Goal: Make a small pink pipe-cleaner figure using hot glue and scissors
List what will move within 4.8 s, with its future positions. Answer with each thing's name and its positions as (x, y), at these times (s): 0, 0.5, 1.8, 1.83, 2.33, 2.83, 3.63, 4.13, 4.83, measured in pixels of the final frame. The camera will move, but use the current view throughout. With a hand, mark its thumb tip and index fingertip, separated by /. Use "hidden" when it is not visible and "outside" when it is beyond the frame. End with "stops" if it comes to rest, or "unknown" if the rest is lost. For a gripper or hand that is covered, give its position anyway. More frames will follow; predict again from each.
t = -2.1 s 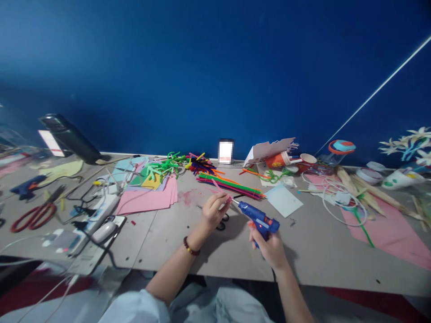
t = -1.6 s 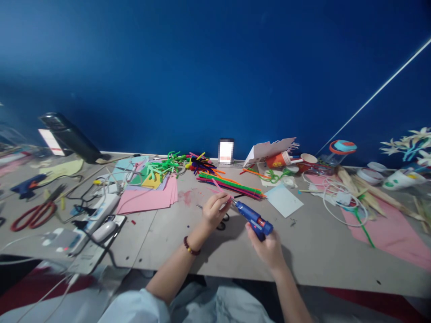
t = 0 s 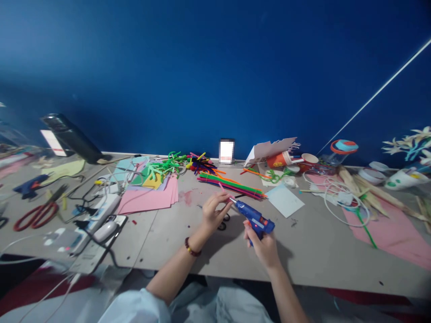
blue hot glue gun: (255, 219) (256, 217) (254, 219) (254, 219) (261, 220) (256, 219) (257, 218) (258, 218) (278, 213)

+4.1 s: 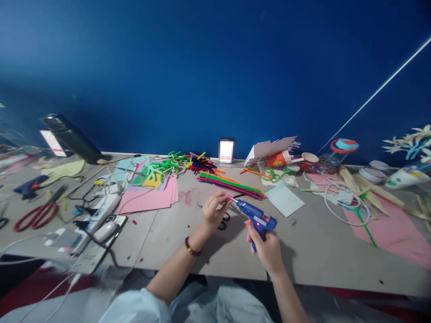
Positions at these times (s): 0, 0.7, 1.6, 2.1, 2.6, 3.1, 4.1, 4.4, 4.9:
blue hot glue gun: (258, 217) (278, 212) (298, 207) (295, 208) (297, 211) stops
left hand: (229, 202)/(228, 198) (227, 200)/(225, 195) (227, 199)/(225, 195) (226, 197)/(224, 193) (226, 197)/(223, 193) (226, 199)/(224, 194) (228, 200)/(227, 195) (229, 199)/(229, 194) (220, 192)/(221, 189)
right hand: (248, 225)/(246, 227) (271, 217)/(266, 221) (296, 206)/(296, 219) (296, 209)/(299, 220) (232, 199)/(227, 192) (231, 203)/(228, 196) (233, 203)/(230, 196) (237, 200)/(234, 195) (244, 197)/(244, 198)

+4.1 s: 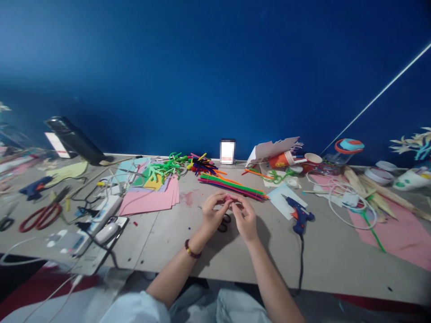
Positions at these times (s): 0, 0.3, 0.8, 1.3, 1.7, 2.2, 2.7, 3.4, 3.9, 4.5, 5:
pink pipe-cleaner figure: (230, 200) (230, 198) (228, 201) (223, 201) (227, 205) (237, 212) (236, 208) (234, 205) (234, 205) (236, 209) (236, 209)
left hand: (229, 202)/(228, 197) (230, 201)/(230, 196) (221, 194)/(222, 191) (215, 190)/(216, 189) (222, 197)/(224, 194) (232, 205)/(234, 201) (230, 203)/(233, 200) (231, 204)/(231, 202) (231, 202)/(230, 199) stops
right hand: (234, 205)/(231, 198) (238, 202)/(235, 197) (246, 199)/(246, 200) (257, 197)/(254, 194) (246, 197)/(243, 199) (234, 206)/(233, 203) (233, 206)/(237, 202) (233, 206)/(237, 201) (235, 206)/(231, 200) (237, 199)/(235, 198) (233, 202)/(232, 198)

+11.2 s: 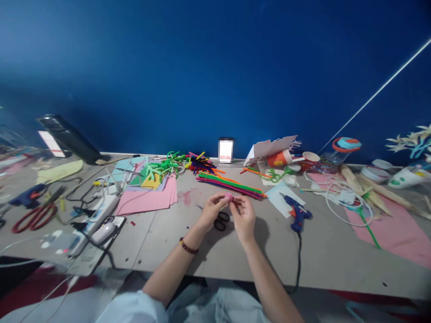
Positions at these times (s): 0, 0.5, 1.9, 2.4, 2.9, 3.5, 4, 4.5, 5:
pink pipe-cleaner figure: (229, 199) (229, 198) (230, 201) (225, 200) (216, 200) (219, 201) (220, 201) (222, 201) (224, 204)
left hand: (230, 198)/(230, 197) (231, 199)/(231, 197) (226, 199)/(227, 195) (221, 195)/(221, 184) (218, 189)/(220, 185) (222, 192)/(223, 189) (223, 193)/(224, 189) (226, 196)/(226, 189) (227, 197)/(227, 192)
right hand: (231, 202)/(235, 199) (232, 203)/(235, 198) (234, 204)/(229, 199) (245, 199)/(247, 196) (280, 197)/(284, 195) (243, 224)/(239, 216) (282, 286)/(271, 273) (261, 303)/(251, 294) (233, 196)/(231, 193)

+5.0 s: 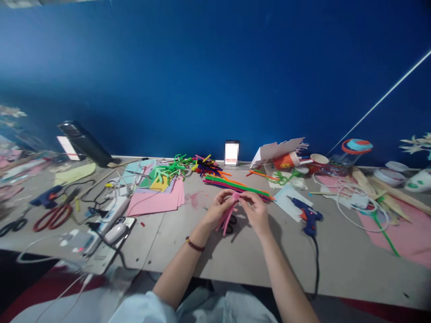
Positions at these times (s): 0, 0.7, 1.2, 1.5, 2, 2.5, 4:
pink pipe-cleaner figure: (231, 205) (233, 208) (233, 208) (233, 207) (233, 208) (232, 208) (220, 197)
left hand: (235, 199)/(234, 194) (237, 202)/(233, 198) (238, 202)/(235, 197) (237, 201)/(235, 195) (236, 200)/(233, 196) (235, 200)/(232, 196) (220, 192)/(219, 187)
right hand: (240, 198)/(238, 195) (241, 201)/(239, 200) (242, 199)/(241, 198) (242, 199)/(240, 197) (241, 202)/(237, 199) (241, 202)/(237, 201) (251, 195)/(250, 194)

